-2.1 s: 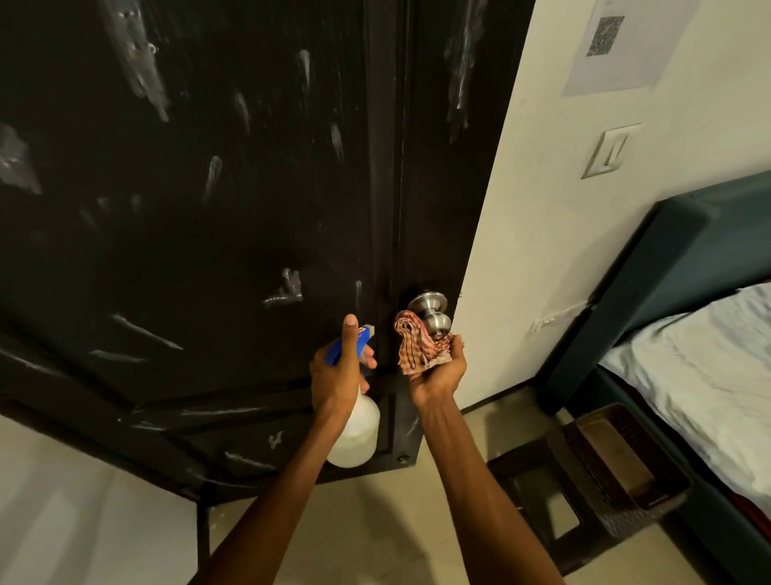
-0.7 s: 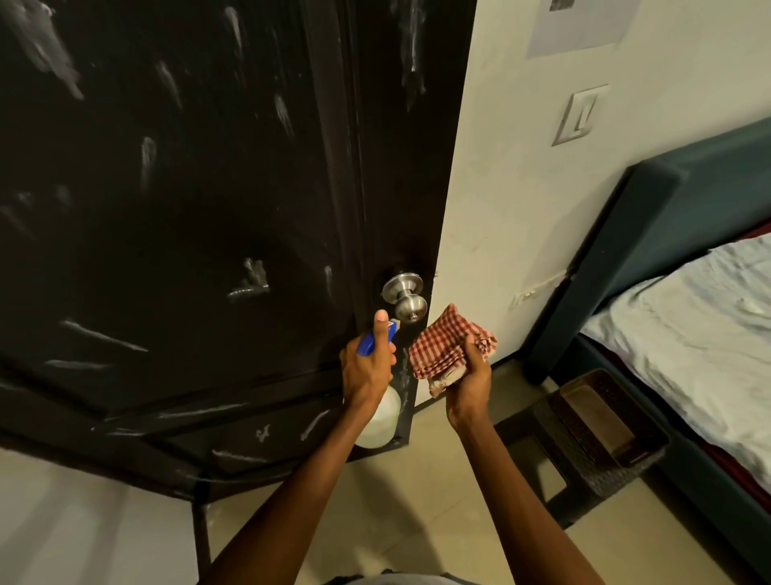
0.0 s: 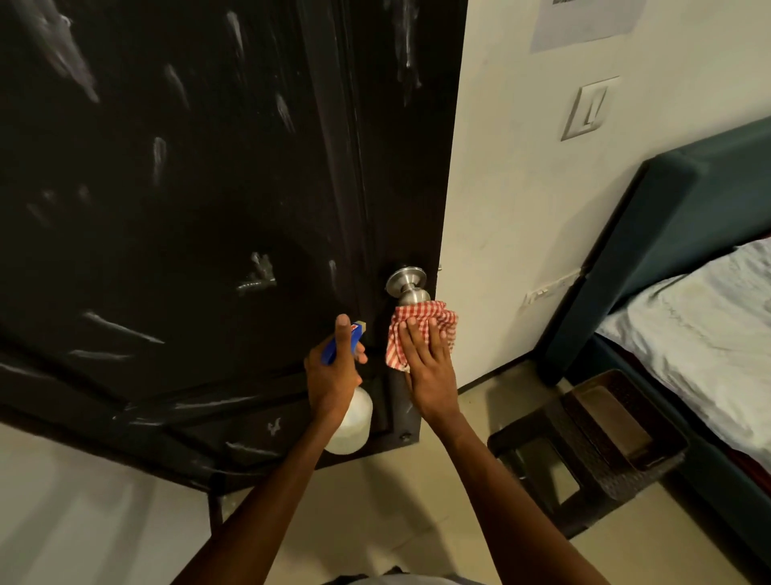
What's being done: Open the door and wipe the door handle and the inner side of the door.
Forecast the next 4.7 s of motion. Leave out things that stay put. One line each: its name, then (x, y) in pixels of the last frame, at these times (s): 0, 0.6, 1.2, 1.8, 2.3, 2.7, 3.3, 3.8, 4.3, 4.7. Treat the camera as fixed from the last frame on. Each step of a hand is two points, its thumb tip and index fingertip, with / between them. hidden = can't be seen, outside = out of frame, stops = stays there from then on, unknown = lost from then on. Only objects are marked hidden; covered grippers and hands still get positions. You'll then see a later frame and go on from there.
white spray bottle with blue trigger: (352, 409) (350, 409) (351, 406) (345, 410) (350, 411) (355, 404) (362, 399) (360, 398) (360, 394) (354, 393)
red and white checkered cloth: (420, 328) (419, 319) (414, 296) (416, 303) (424, 303) (423, 304) (423, 296) (420, 304) (415, 318) (409, 271)
right hand: (399, 362)/(406, 325) (405, 338)/(433, 309) (406, 304)/(439, 288) (418, 311)/(432, 284) (426, 304)/(431, 279) (424, 304)/(432, 281) (423, 302)/(433, 277) (421, 306)/(432, 283) (434, 303)/(431, 293) (388, 287)/(391, 264)

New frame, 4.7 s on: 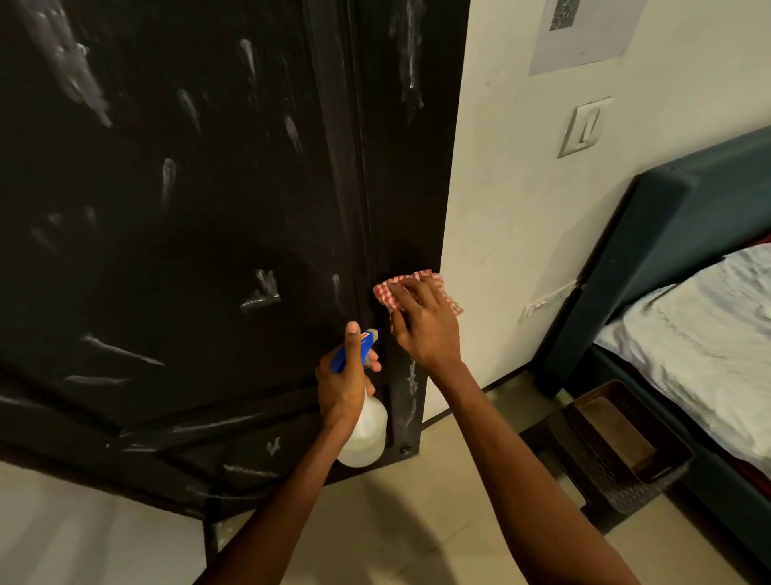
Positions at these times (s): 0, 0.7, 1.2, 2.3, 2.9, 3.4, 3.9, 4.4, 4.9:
white spray bottle with blue trigger: (365, 417) (367, 415) (349, 426) (336, 430) (358, 425) (350, 428) (357, 428) (341, 433) (351, 422)
red and white checkered cloth: (416, 289) (422, 295) (419, 292) hidden (427, 293) (419, 286) (419, 284) (404, 334) (454, 317)
left hand: (352, 327)/(376, 358) (348, 323)/(373, 343) (323, 334)/(356, 365) (313, 333)/(345, 360) (335, 327)/(366, 358) (321, 331)/(356, 359) (331, 331)/(363, 359) (312, 336)/(346, 358) (318, 330)/(352, 348)
right hand: (394, 306)/(397, 282) (384, 344)/(383, 318) (391, 341)/(389, 307) unknown

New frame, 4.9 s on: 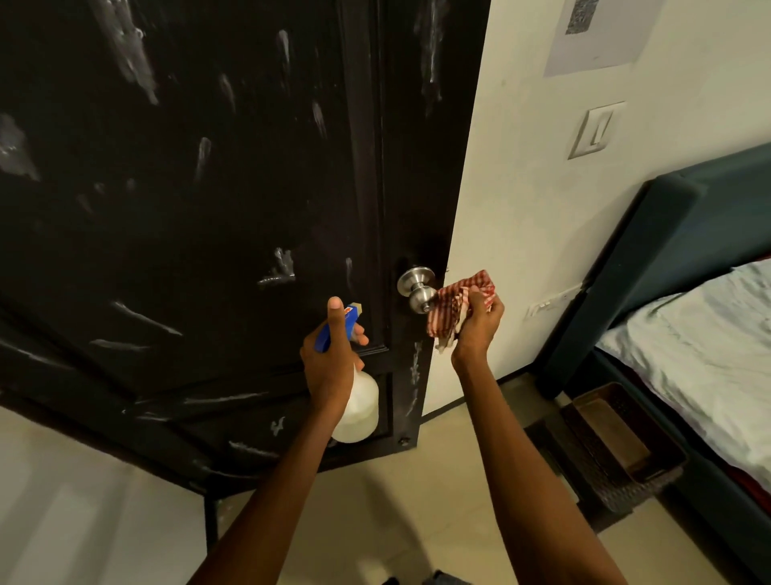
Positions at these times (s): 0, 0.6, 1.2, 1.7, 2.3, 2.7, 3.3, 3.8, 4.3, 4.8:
white spray bottle with blue trigger: (358, 393) (380, 390) (370, 330) (340, 184) hidden hidden hidden hidden hidden hidden
red and white checkered cloth: (459, 306) (437, 302) (457, 267) (555, 44) hidden hidden hidden hidden hidden hidden
dark wooden door with metal knob: (253, 187) (253, 187) (253, 187) (253, 187) (253, 187) (253, 187) (253, 187) (253, 187) outside outside
left hand: (332, 304)/(361, 326) (356, 303)/(379, 324) (337, 226)/(363, 259) outside/(350, 49) unknown
right hand: (477, 293)/(484, 291) (430, 309)/(433, 279) (489, 247)/(463, 245) (524, 57)/(595, 20) unknown

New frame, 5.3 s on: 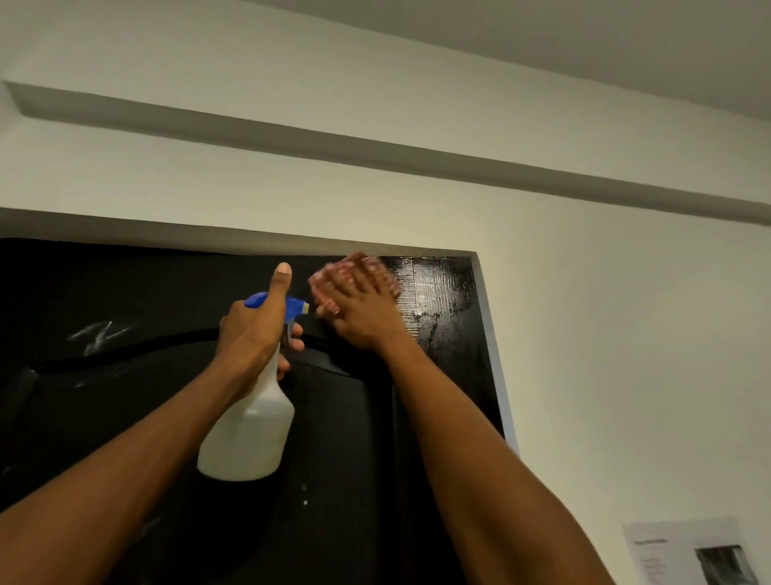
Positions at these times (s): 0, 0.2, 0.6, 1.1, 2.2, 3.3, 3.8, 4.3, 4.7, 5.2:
white spray bottle with blue trigger: (251, 416) (270, 427) (284, 480) (239, 497) (165, 481) (83, 397) outside outside (13, 446) (59, 436)
red and white checkered cloth: (353, 281) (423, 285) (455, 438) (414, 337) (411, 397) (306, 353) (177, 302) (347, 309) (205, 275) (370, 287)
dark wooden door with metal knob: (271, 513) (282, 525) outside outside (171, 535) stops
left hand: (283, 266)/(296, 312) (302, 276)/(313, 322) (315, 313)/(329, 367) (273, 325)/(285, 377) (211, 329)/(222, 377) (85, 263)/(119, 315) outside/(38, 322) (33, 294)/(70, 343) (12, 290)/(61, 335) (75, 291)/(110, 331)
right hand: (322, 311)/(321, 276) (393, 304)/(405, 269) (415, 466)/(435, 419) (371, 352)/(387, 315) (372, 388)/(410, 368) (260, 353)/(300, 324) (124, 323)/(144, 287) (306, 307)/(343, 285) (161, 294)/(181, 264) (332, 288)/(361, 268)

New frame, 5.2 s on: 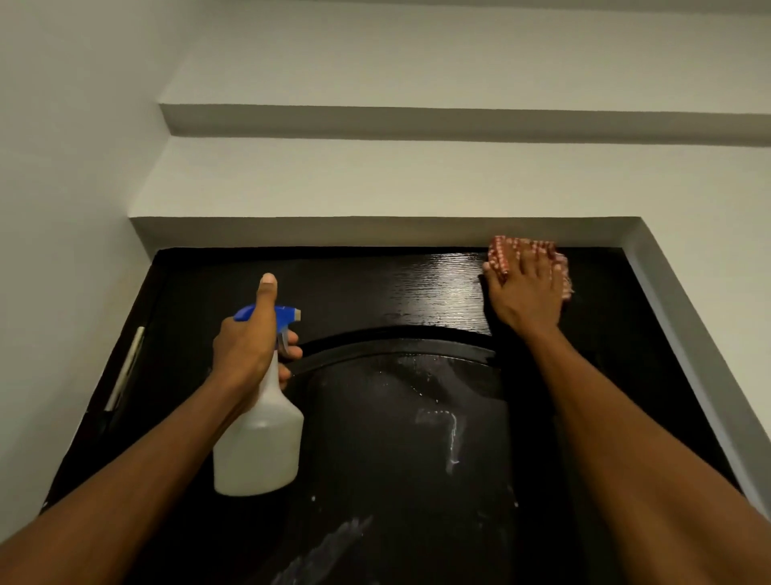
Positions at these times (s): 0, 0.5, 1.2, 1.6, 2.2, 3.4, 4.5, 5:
white spray bottle with blue trigger: (261, 427) (240, 457) (151, 483) (140, 514) (135, 582) (10, 560) (14, 560) outside
red and white checkered cloth: (529, 262) (352, 325) (385, 361) (463, 381) (380, 441) (389, 362) (247, 355) (320, 354)
left hand: (266, 276)/(288, 320) (238, 298)/(265, 343) (189, 305)/(217, 361) (181, 327)/(209, 386) (174, 378)/(206, 442) (59, 356)/(100, 413) (70, 365)/(103, 418) (58, 366)/(78, 423)
right hand: (487, 266)/(512, 243) (321, 364)/(319, 323) (340, 379)/(366, 343) (423, 410)/(452, 372) (354, 495)/(362, 436) (345, 369)/(375, 341) (211, 391)/(220, 344) (282, 380)/(305, 340)

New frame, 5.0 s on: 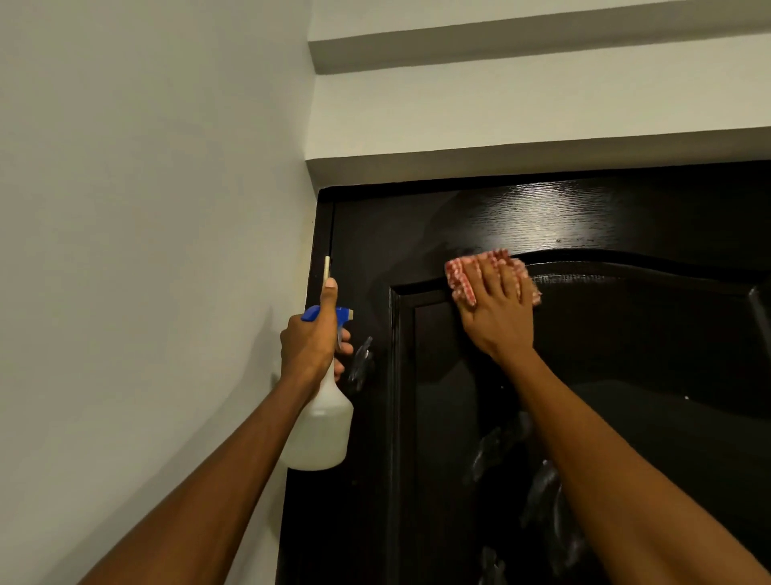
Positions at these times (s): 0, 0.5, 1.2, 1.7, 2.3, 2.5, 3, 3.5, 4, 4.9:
white spray bottle with blue trigger: (322, 414) (317, 441) (307, 370) (323, 323) (297, 341) (306, 345) (296, 355) (293, 425) (272, 487) (270, 531)
red and white checkered cloth: (492, 275) (422, 375) (455, 265) (445, 236) (356, 221) (422, 204) (400, 204) (361, 302) (372, 313) (394, 277)
left hand: (329, 282)/(345, 324) (324, 304)/(342, 347) (293, 243)/(321, 294) (306, 203)/(333, 252) (300, 210)/(318, 257) (307, 218)/(327, 264) (303, 225)/(319, 268) (296, 280)/(316, 329) (284, 322)/(305, 375) (283, 362)/(310, 412)
right hand: (461, 297)/(473, 264) (412, 421)/(393, 383) (422, 281)/(437, 247) (411, 247)/(427, 219) (330, 248)/(330, 217) (394, 223)/(405, 191) (366, 221)/(376, 195) (334, 336)/(336, 295) (353, 342)/(349, 304) (362, 303)/(370, 266)

